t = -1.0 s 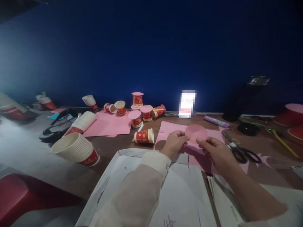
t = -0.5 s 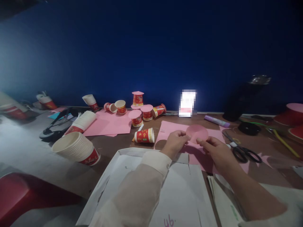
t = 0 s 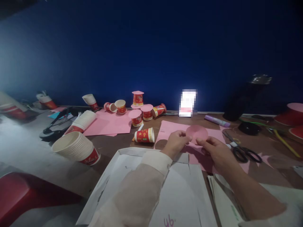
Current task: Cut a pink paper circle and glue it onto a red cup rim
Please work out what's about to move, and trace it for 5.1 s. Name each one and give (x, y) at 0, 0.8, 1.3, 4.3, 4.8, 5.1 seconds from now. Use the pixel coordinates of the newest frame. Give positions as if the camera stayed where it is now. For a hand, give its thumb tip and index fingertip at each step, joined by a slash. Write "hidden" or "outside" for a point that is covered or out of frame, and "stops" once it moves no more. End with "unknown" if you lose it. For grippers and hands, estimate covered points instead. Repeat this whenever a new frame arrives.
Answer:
pink paper circle: (197, 134) (197, 133) (202, 136) (179, 130) stops
red patterned paper cup: (145, 136) (145, 136) (145, 136) (148, 136) (178, 130) (191, 139)
small white glue piece: hidden hidden hidden (236, 137) (234, 135) (232, 133)
left hand: (192, 137)/(190, 137) (197, 140)/(191, 137) (202, 145)/(194, 139) (152, 143)/(150, 127) (183, 134)/(175, 124) (196, 145)/(189, 129)
right hand: (197, 138)/(200, 143) (202, 134)/(201, 139) unknown

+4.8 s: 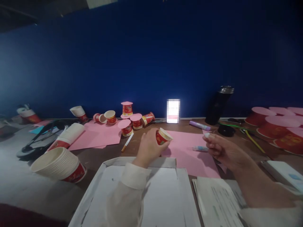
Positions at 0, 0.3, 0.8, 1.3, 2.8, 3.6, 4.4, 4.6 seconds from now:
red patterned paper cup: (162, 137) (174, 145) (175, 145) (175, 148) (180, 148) stops
small white glue piece: (211, 138) (207, 136) (204, 140) (197, 140) (190, 144) (185, 149) (189, 143) (188, 144)
left hand: (168, 141)/(160, 132) (180, 150)/(174, 136) (177, 154)/(172, 136) (180, 151)/(171, 137) (188, 154)/(181, 146) (186, 152)/(180, 146) stops

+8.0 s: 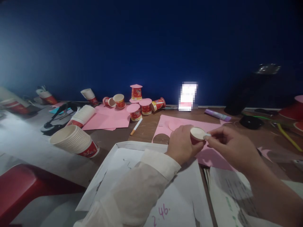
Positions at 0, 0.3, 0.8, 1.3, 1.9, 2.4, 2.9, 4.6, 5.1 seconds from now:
small white glue piece: (207, 137) (210, 133) (204, 133) (204, 131) (204, 133) (206, 133) (208, 131) (202, 135) (206, 133)
left hand: (204, 141)/(197, 133) (203, 138)/(194, 133) (201, 137)/(191, 130) (203, 139)/(191, 129) (202, 138)/(193, 128) (205, 139)/(193, 130) (204, 138)/(190, 129) (207, 139)/(191, 132) (205, 140)/(194, 126)
right hand: (206, 136)/(208, 136) (206, 132)/(209, 133) (202, 132)/(205, 133) (203, 131)/(205, 132) (203, 131)/(205, 133) (206, 131)/(207, 133) (206, 129)/(208, 131) (202, 133)/(203, 135) (205, 131)/(207, 132)

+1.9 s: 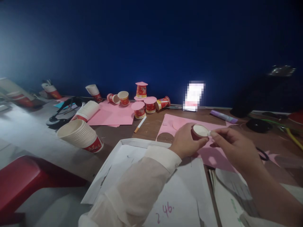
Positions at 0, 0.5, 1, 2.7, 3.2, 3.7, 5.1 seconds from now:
left hand: (209, 139)/(199, 128) (212, 140)/(198, 131) (211, 139)/(196, 129) (213, 140)/(196, 132) (212, 141)/(200, 126) (208, 141)/(199, 131) (213, 145)/(192, 120)

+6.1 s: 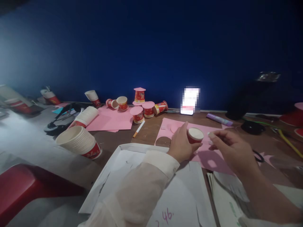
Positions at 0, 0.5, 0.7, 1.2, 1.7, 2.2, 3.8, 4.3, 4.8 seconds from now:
small white glue piece: (211, 134) (208, 134) (205, 137) (208, 135) (210, 133) (207, 137) (205, 134) (205, 138) (206, 140)

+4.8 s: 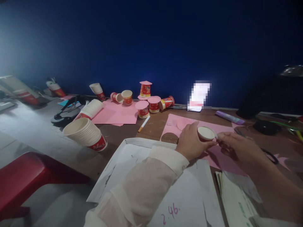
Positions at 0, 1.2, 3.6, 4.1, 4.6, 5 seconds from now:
left hand: (219, 142)/(200, 121) (219, 141)/(200, 122) (220, 149)/(207, 137) (218, 148)/(208, 136) (218, 146)/(204, 137) (213, 144)/(202, 137)

